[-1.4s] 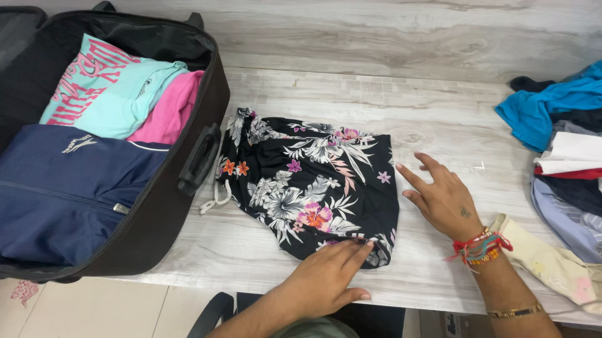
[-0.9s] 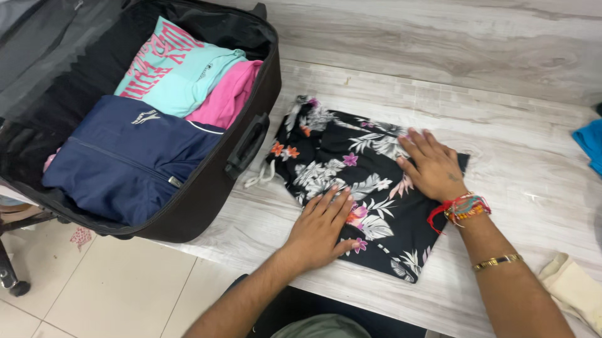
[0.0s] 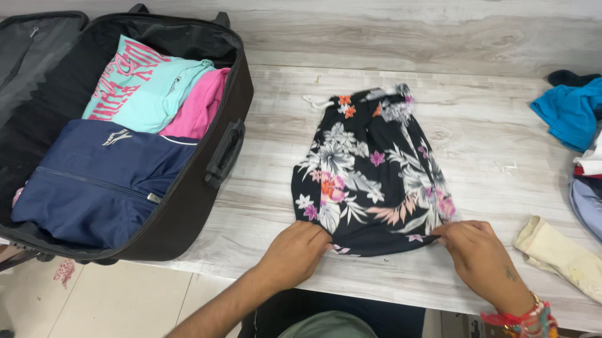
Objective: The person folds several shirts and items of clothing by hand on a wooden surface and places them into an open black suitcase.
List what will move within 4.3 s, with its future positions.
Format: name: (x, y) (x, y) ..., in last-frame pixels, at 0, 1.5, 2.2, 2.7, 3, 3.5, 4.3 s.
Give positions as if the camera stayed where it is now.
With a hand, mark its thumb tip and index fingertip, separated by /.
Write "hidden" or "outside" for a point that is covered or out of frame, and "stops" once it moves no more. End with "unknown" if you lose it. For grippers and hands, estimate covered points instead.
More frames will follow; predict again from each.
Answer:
black floral shorts: (372, 174) (362, 161) (310, 125) (233, 113) (143, 70) (171, 149) (133, 126)
left hand: (331, 247)/(327, 242) (356, 161)/(327, 160) (270, 153)/(323, 148) (181, 134)/(190, 114) (63, 57)/(91, 56) (127, 120)/(97, 95) (318, 140)/(345, 100)
right hand: (443, 243)/(437, 233) (399, 154)/(403, 144) (313, 110)/(296, 91) (261, 57)/(247, 48) (158, 37)/(152, 32) (152, 148)/(144, 93) (352, 114)/(374, 84)

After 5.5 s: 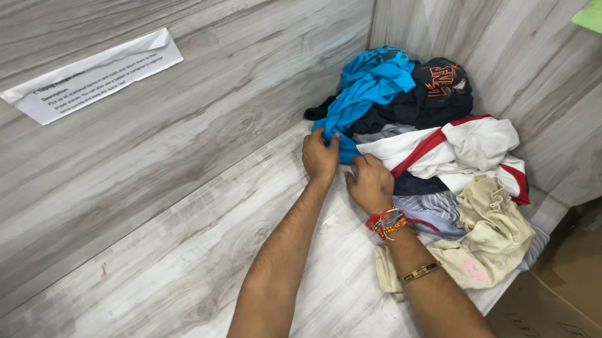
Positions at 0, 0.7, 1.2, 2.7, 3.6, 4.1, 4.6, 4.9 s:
bright blue t-shirt: (365, 94) (209, 301) outside (223, 308) outside (247, 287) outside outside
left hand: (334, 132)/(321, 130) (205, 275)/(211, 250) outside (208, 331)/(169, 307) (238, 303)/(239, 269) (247, 278)/(220, 253) outside/(285, 322) (195, 299)/(184, 282)
right hand: (347, 173)/(353, 160) (272, 213)/(257, 171) outside/(264, 316) (336, 273)/(338, 250) (257, 282)/(281, 245) (268, 191)/(281, 164) outside (271, 305)/(275, 269)

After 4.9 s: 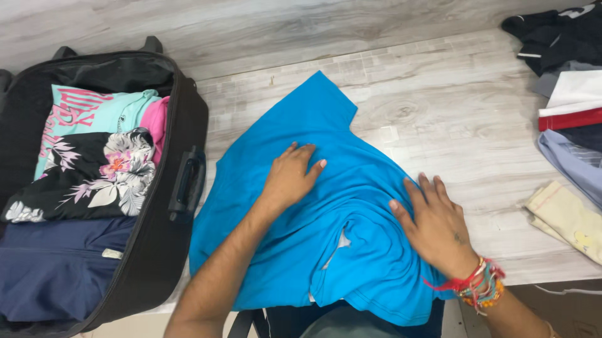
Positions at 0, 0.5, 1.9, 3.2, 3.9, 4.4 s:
bright blue t-shirt: (315, 207) (340, 180) (351, 161) (363, 166) (352, 166) (358, 167)
left hand: (324, 164)/(316, 147) (320, 143)/(298, 113) (305, 106)/(297, 80) (332, 260)/(323, 221) (370, 259)/(372, 220) (339, 264)/(332, 233)
right hand: (395, 204)/(409, 177) (426, 114)/(453, 102) (410, 108)/(427, 85) (525, 254)/(519, 233) (472, 142)/(488, 127) (477, 167)/(496, 157)

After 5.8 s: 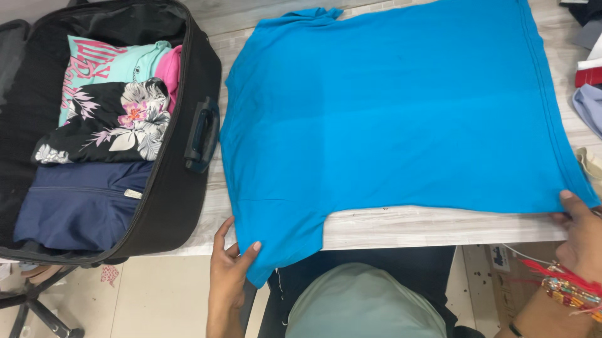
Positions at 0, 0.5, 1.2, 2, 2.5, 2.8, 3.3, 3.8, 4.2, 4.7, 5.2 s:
bright blue t-shirt: (390, 117) (391, 123) (382, 82) (387, 76) (392, 75) (391, 75) (396, 73) (392, 71) (394, 75) (397, 74) (388, 76)
left hand: (260, 244)/(234, 220) (246, 235)/(249, 225) (217, 77)/(238, 73) (295, 72)/(287, 71) (293, 86)/(298, 80) (291, 67)/(287, 68) (281, 94)/(283, 78) (287, 84)/(279, 65) (282, 82)/(269, 70) (266, 41)/(259, 21) (314, 59)/(300, 37)
right hand: (565, 192)/(573, 192) (585, 205)/(583, 209) (569, 62)/(578, 58) (465, 80)/(482, 61) (465, 85)/(481, 66) (467, 84)/(485, 65) (465, 82)/(481, 63) (349, 59)/(356, 41) (301, 82)/(308, 67) (304, 70)/(311, 53) (389, 57)/(392, 28)

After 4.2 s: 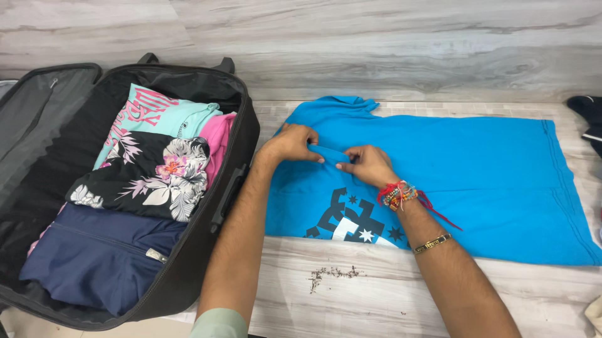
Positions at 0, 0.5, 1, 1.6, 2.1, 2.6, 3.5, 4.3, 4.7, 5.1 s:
bright blue t-shirt: (423, 183) (427, 184) (417, 182) (401, 194) (407, 187) (410, 188) (422, 203) (419, 208) (425, 210) (421, 207)
left hand: (319, 164)/(309, 151) (315, 129)/(313, 113) (352, 151)/(343, 131) (360, 110)/(357, 100) (345, 95)/(344, 96) (324, 82)/(327, 85) (286, 196)/(290, 195) (300, 205)/(295, 203) (292, 214)/(288, 215) (328, 229)/(315, 194)
right hand: (336, 168)/(345, 156) (342, 160)/(350, 146) (421, 168)/(427, 145) (524, 146)/(533, 126) (530, 148)/(548, 120) (540, 159)/(547, 149) (582, 222)/(593, 219) (333, 202)/(328, 183) (351, 212)/(344, 210) (346, 223)/(352, 196)

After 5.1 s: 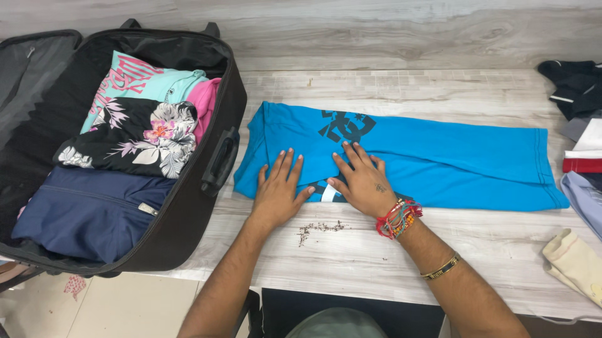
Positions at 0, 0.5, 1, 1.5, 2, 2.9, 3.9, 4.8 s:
bright blue t-shirt: (400, 161) (393, 165) (381, 168) (366, 174) (373, 170) (361, 163) (399, 166) (364, 159)
left hand: (314, 189)/(300, 157) (309, 186)/(300, 155) (510, 146)/(515, 134) (572, 148)/(537, 160) (544, 145)/(548, 139) (484, 150)/(503, 129) (469, 103)/(476, 93) (360, 169)/(345, 134)
right hand: (329, 181)/(335, 156) (493, 168)/(507, 162) (533, 202)/(562, 219) (534, 215)/(563, 214) (524, 210)/(546, 211) (495, 192)/(521, 199) (488, 171)/(504, 155) (370, 165)/(383, 137)

